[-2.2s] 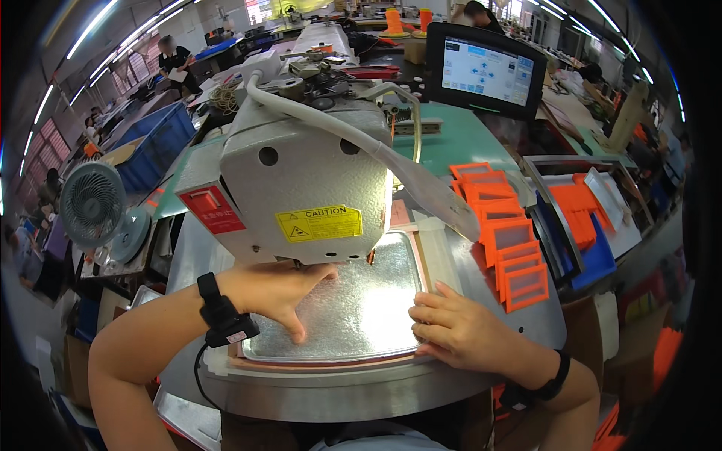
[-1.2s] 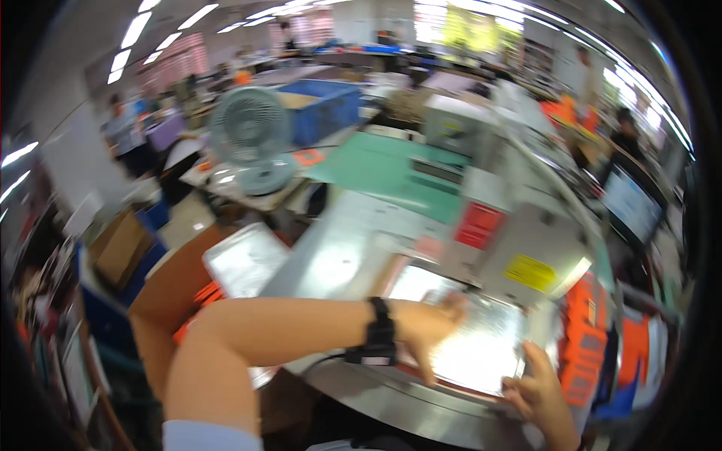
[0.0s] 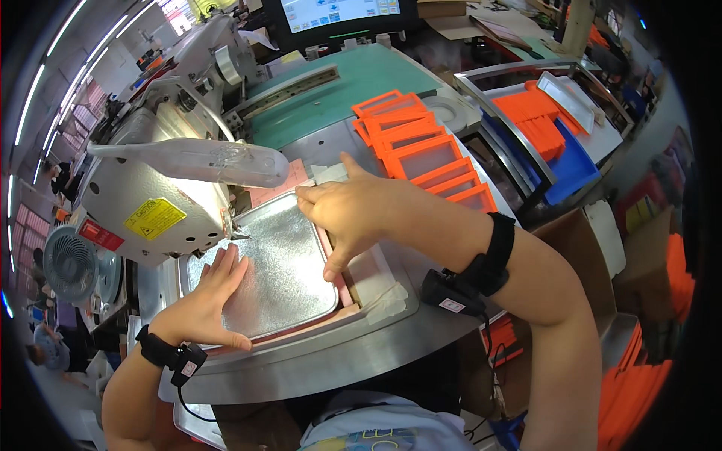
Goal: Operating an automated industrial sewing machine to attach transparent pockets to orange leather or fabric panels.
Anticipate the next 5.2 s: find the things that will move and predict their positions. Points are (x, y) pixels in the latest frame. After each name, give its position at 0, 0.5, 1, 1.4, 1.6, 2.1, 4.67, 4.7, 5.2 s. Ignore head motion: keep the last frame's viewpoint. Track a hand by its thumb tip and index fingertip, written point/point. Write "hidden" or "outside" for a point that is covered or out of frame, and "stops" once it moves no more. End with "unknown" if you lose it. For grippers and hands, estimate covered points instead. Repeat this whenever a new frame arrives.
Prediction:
orange first-aid case panel with silver lining: (265, 271) (265, 272) (267, 277) (266, 279) (264, 281) (260, 281) (242, 275) (238, 275) (249, 267)
left hand: (252, 354)/(240, 261) (266, 345)/(251, 260) (277, 346)/(272, 267) (281, 346)/(288, 278) (278, 346)/(284, 279) (275, 347)/(284, 276) (232, 306)/(237, 273) (231, 303)/(235, 274) (225, 293)/(237, 269)
right hand: (342, 279)/(315, 202) (360, 285)/(318, 199) (363, 280)/(319, 195) (365, 289)/(320, 199) (362, 293)/(320, 203) (360, 293)/(318, 205) (255, 227)/(263, 223) (250, 211)/(256, 214) (260, 204)/(247, 196)

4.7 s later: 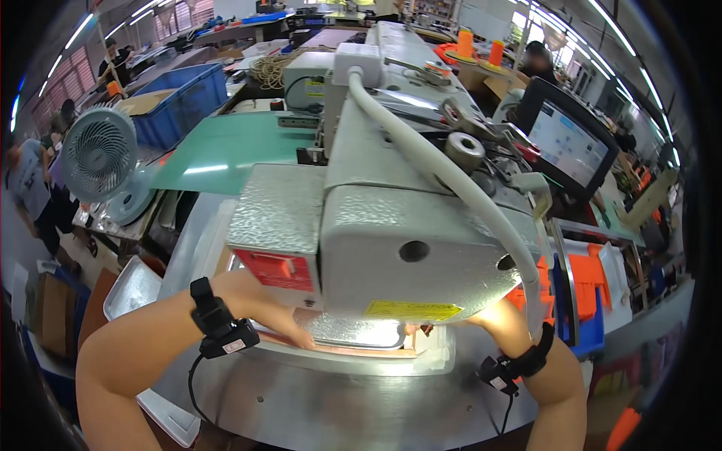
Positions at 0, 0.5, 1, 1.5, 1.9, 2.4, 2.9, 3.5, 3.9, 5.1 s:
orange first-aid case panel with silver lining: (342, 327) (366, 330) (377, 328) (377, 327) (369, 321) (360, 341) (363, 326) (347, 319) (350, 322) (346, 329)
red-handled thread snips: (519, 145) (519, 145) (519, 145) (519, 145) (519, 145) (519, 145) (519, 145) (452, 121) (555, 174) (436, 344)
left hand: (311, 346)/(316, 311) (318, 338)/(323, 307) (344, 339)/(344, 309) (360, 338)/(353, 311) (354, 336)/(350, 301) (345, 402)/(344, 307) (362, 387)/(372, 341) (391, 337)/(391, 335) (396, 329)/(399, 322) (400, 344)/(397, 339)
right hand: (415, 290)/(395, 280) (428, 289)/(403, 263) (445, 289)/(412, 259) (452, 297)/(429, 272) (446, 301)/(438, 268) (441, 383)/(446, 292) (439, 361)/(444, 284) (478, 115)/(475, 107) (579, 213)/(561, 200) (444, 354)/(458, 336)

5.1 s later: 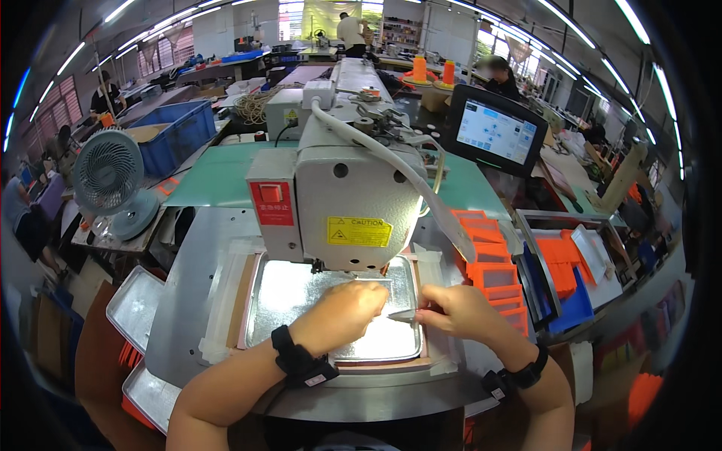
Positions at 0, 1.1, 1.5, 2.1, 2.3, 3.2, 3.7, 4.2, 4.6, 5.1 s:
orange first-aid case panel with silver lining: (327, 304) (310, 314) (291, 310) (205, 346) (180, 354) (147, 294) (146, 292) (131, 283) (161, 301) (173, 307)
red-handled thread snips: (411, 317) (396, 320) (377, 314) (311, 351) (331, 319) (315, 323) (320, 315) (308, 320) (296, 307) (305, 305)
left hand: (375, 314)/(372, 310) (225, 314)/(220, 269) (207, 308)/(204, 249) (91, 343)/(110, 307) (81, 346)/(87, 346) (94, 316)/(108, 313) (91, 316)/(106, 303) (86, 322)/(102, 308) (106, 321)/(125, 310) (115, 320)/(134, 310)
right hand: (417, 321)/(428, 305) (400, 327)/(395, 294) (381, 322)/(379, 301) (312, 358)/(305, 347) (309, 342)/(292, 334) (307, 337)/(314, 321) (311, 326)/(323, 318) (301, 336)/(312, 320) (268, 316)/(266, 289) (269, 314)/(263, 302)

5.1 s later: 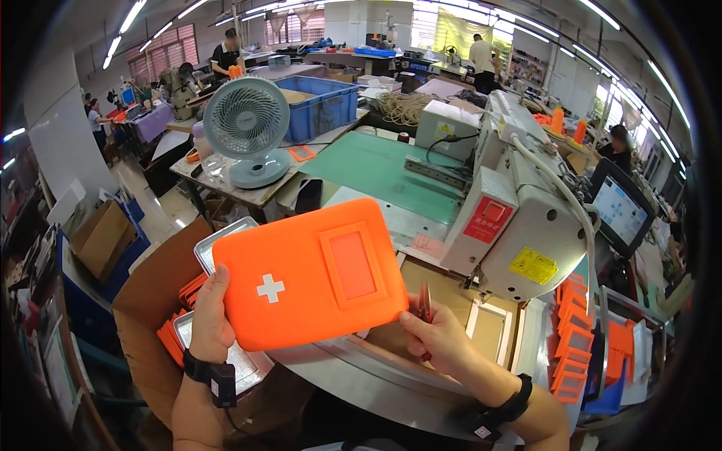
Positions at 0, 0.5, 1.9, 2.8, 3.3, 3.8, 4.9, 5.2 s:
orange first-aid case panel with silver lining: (310, 276) (299, 271) (339, 288) stops
red-handled thread snips: (424, 312) (413, 322) (561, 417) (545, 419) (542, 416) (539, 410) (619, 377) (657, 228)
small dark bobbin case: hidden hidden hidden hidden hidden hidden (583, 388) (600, 205)
left hand: (219, 263)/(243, 260) (210, 245)/(215, 220) (512, 365)/(510, 363) (541, 351)/(539, 352) (501, 374)/(498, 376) (404, 422)/(403, 426) (565, 407)/(604, 369) (601, 220)/(598, 205)
right hand: (400, 312)/(392, 297) (387, 326)/(393, 311) (549, 413)/(550, 407) (539, 412)/(540, 405) (536, 408)/(535, 402) (529, 407)/(529, 398) (593, 393)/(571, 378) (639, 221)/(618, 217)

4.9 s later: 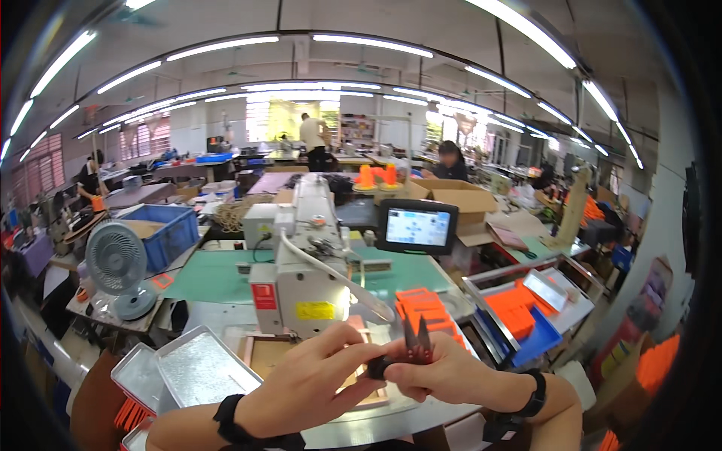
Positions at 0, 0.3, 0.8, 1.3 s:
red-handled thread snips: (419, 347) (404, 236) (324, 212) (335, 221)
small dark bobbin case: (378, 368) (322, 257) (221, 239) hidden
small metal bobbin: hidden (367, 257) (315, 224) (329, 225)
left hand: (376, 385)/(382, 350) (321, 267)/(326, 256) (206, 235)/(225, 221) (23, 256)/(36, 250)
right hand: (385, 367)/(368, 365) (376, 244)/(362, 250) (321, 226)/(310, 222) (326, 224)/(318, 220)

